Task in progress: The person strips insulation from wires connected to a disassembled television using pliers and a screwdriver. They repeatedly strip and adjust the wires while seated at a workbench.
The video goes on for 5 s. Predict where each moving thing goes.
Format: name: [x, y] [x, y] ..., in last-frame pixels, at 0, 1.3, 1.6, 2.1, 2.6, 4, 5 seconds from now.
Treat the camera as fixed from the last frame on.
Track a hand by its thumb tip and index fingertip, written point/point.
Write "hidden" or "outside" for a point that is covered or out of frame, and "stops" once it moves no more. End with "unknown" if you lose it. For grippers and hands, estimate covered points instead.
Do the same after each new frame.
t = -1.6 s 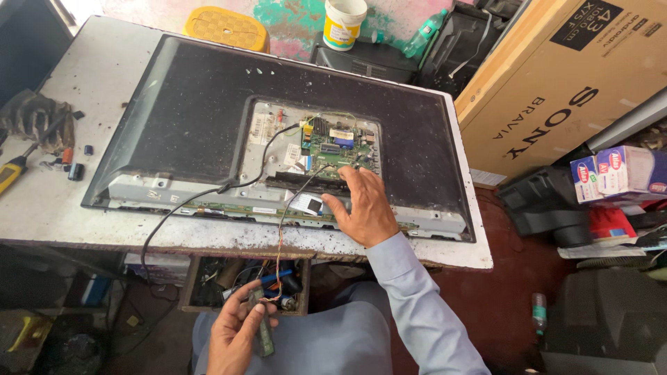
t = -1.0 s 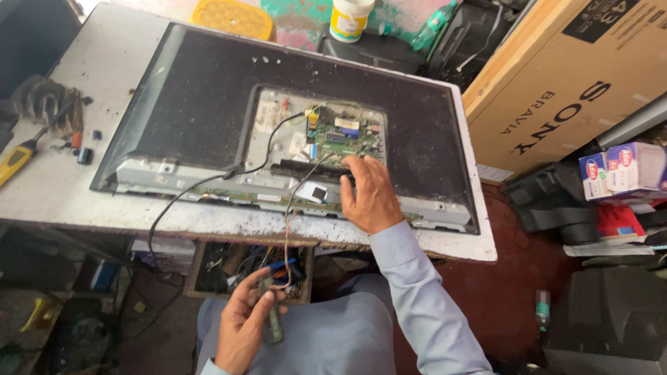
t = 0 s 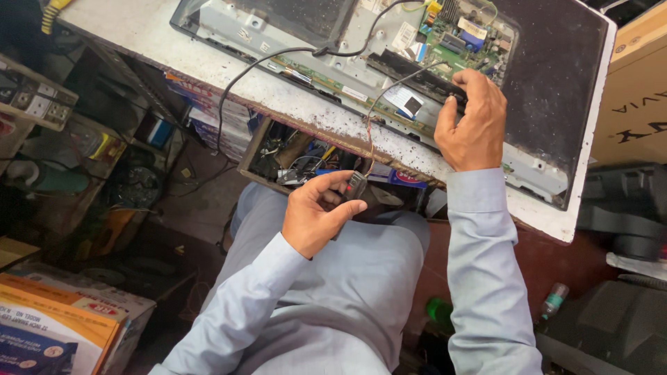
narrow button circuit board with attached wires: [351, 194] [306, 167] [305, 170] [292, 185] [299, 191] [338, 205] [341, 188]
blue-handled cutting pliers: [334, 171] [334, 171] [334, 171] [334, 185] [335, 199] [382, 230] [357, 216]
left hand: [360, 207]/[353, 177] [314, 175]/[307, 145] [313, 177]/[308, 149] [300, 184]/[296, 156] [306, 185]/[300, 149] [338, 194]/[344, 165] [335, 188]/[341, 159]
right hand: [451, 100]/[457, 80] [450, 102]/[454, 82] [387, 166]/[384, 157] [314, 183]/[317, 158] [341, 196]/[341, 189] [379, 237]/[371, 213] [348, 217]/[368, 192]

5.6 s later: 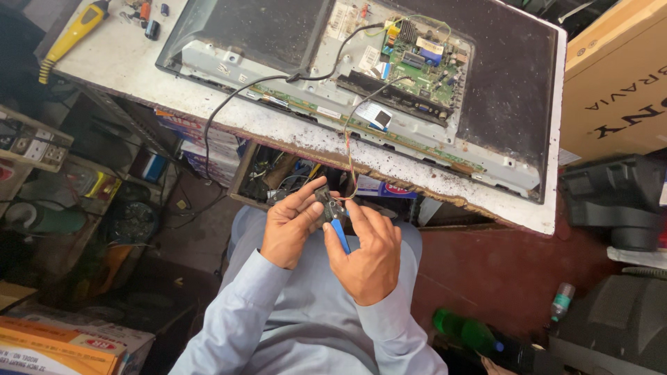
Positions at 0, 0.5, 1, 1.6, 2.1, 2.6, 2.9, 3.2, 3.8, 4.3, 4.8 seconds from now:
narrow button circuit board with attached wires: [326, 205] [327, 206] [353, 213] [383, 213] [383, 213] [385, 212] [385, 213] [358, 219] [274, 216] [257, 202] [292, 200]
blue-handled cutting pliers: [338, 227] [339, 228] [370, 225] [395, 249] [395, 249] [395, 249] [393, 249] [390, 238] [342, 228] [320, 187] [331, 214]
left hand: [320, 207]/[324, 179] [324, 209]/[325, 181] [359, 218]/[361, 190] [389, 224]/[387, 195] [389, 224]/[387, 194] [390, 225]/[387, 194] [389, 225]/[387, 194] [366, 221]/[366, 193] [271, 196]/[271, 176] [256, 188]/[250, 162] [286, 192]/[290, 172]
right hand: [328, 228]/[348, 201] [329, 227]/[346, 200] [366, 231]/[364, 212] [395, 240]/[383, 225] [395, 240]/[382, 221] [394, 236]/[383, 226] [393, 240]/[383, 221] [393, 243]/[382, 220] [336, 232]/[345, 211] [314, 188]/[321, 166] [327, 218]/[341, 197]

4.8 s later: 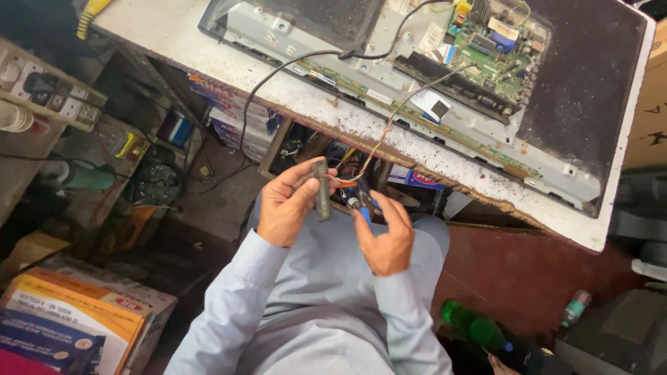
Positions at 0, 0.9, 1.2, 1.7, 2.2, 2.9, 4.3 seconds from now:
narrow button circuit board with attached wires: [321, 191] [264, 163] [273, 169] [293, 190] [297, 191] [300, 197] [341, 194]
blue-handled cutting pliers: [362, 209] [350, 228] [339, 176] hidden hidden hidden [362, 205]
left hand: [316, 181]/[321, 159] [266, 155]/[258, 124] [275, 164]/[268, 133] [283, 178]/[290, 152] [284, 171]/[297, 146] [286, 176]/[300, 156] [334, 180]/[343, 149]
right hand: [356, 213]/[374, 192] [342, 235]/[357, 214] [335, 179]/[345, 158] [298, 126]/[298, 113] [305, 133]/[304, 123] [288, 150]/[285, 143] [446, 224]/[439, 232]

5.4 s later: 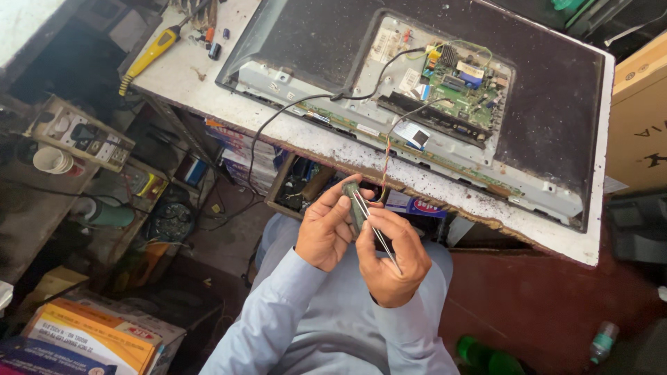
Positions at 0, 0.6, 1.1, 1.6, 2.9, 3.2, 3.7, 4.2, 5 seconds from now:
narrow button circuit board with attached wires: [356, 208] [356, 212] [358, 216] [360, 217] [353, 227] [361, 225] [364, 219] [362, 226] [383, 208]
metal tweezers: [376, 231] [373, 237] [372, 240] [372, 242] [403, 259] [405, 256] [385, 241] [387, 238] [416, 231]
left hand: [344, 199]/[356, 178] [344, 204]/[360, 187] [345, 206]/[361, 190] [348, 209]/[360, 191] [357, 202]/[365, 186] [366, 212]/[361, 183] [369, 216]/[367, 188] [369, 218]/[362, 188] [393, 211]/[385, 177]
right hand: [365, 222]/[376, 215] [362, 227]/[370, 220] [361, 229]/[368, 222] [362, 233]/[368, 224] [393, 252]/[400, 245] [392, 248]/[394, 235] [372, 230]/[379, 219] [373, 230]/[379, 219] [412, 227]/[415, 217]

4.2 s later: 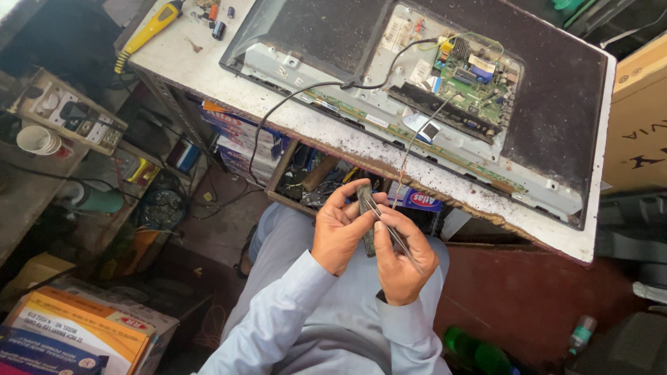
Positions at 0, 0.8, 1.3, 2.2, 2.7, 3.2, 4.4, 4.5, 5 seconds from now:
narrow button circuit board with attached wires: [367, 221] [390, 204] [396, 215] [400, 218] [398, 216] [397, 216] [390, 213] [390, 214] [390, 221]
metal tweezers: [395, 234] [420, 227] [425, 233] [428, 239] [425, 226] [427, 227] [426, 234] [425, 233] [418, 237]
left hand: [375, 213]/[367, 181] [401, 207]/[393, 172] [405, 213]/[402, 171] [403, 221]/[403, 176] [412, 218]/[400, 173] [409, 218]/[398, 173] [381, 208]/[383, 185] [384, 217]/[384, 187] [383, 221]/[376, 189]
right hand: [380, 225]/[387, 214] [416, 222]/[419, 213] [415, 227]/[421, 218] [415, 229]/[421, 221] [424, 219]/[425, 212] [422, 221]/[425, 211] [399, 230]/[397, 219] [400, 229]/[397, 221] [396, 233]/[391, 223]

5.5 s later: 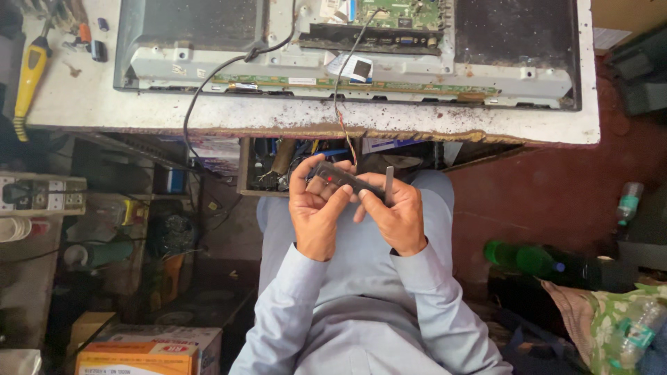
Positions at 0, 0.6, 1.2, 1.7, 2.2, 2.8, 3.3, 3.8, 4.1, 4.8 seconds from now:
right hand: [364, 192]/[353, 181] [365, 195]/[352, 181] [369, 203]/[353, 181] [375, 212]/[354, 180] [369, 201]/[355, 181] [363, 201]/[352, 183] [360, 201]/[353, 189] [359, 203]/[352, 188] [356, 196]/[349, 188] [354, 197]/[351, 188]

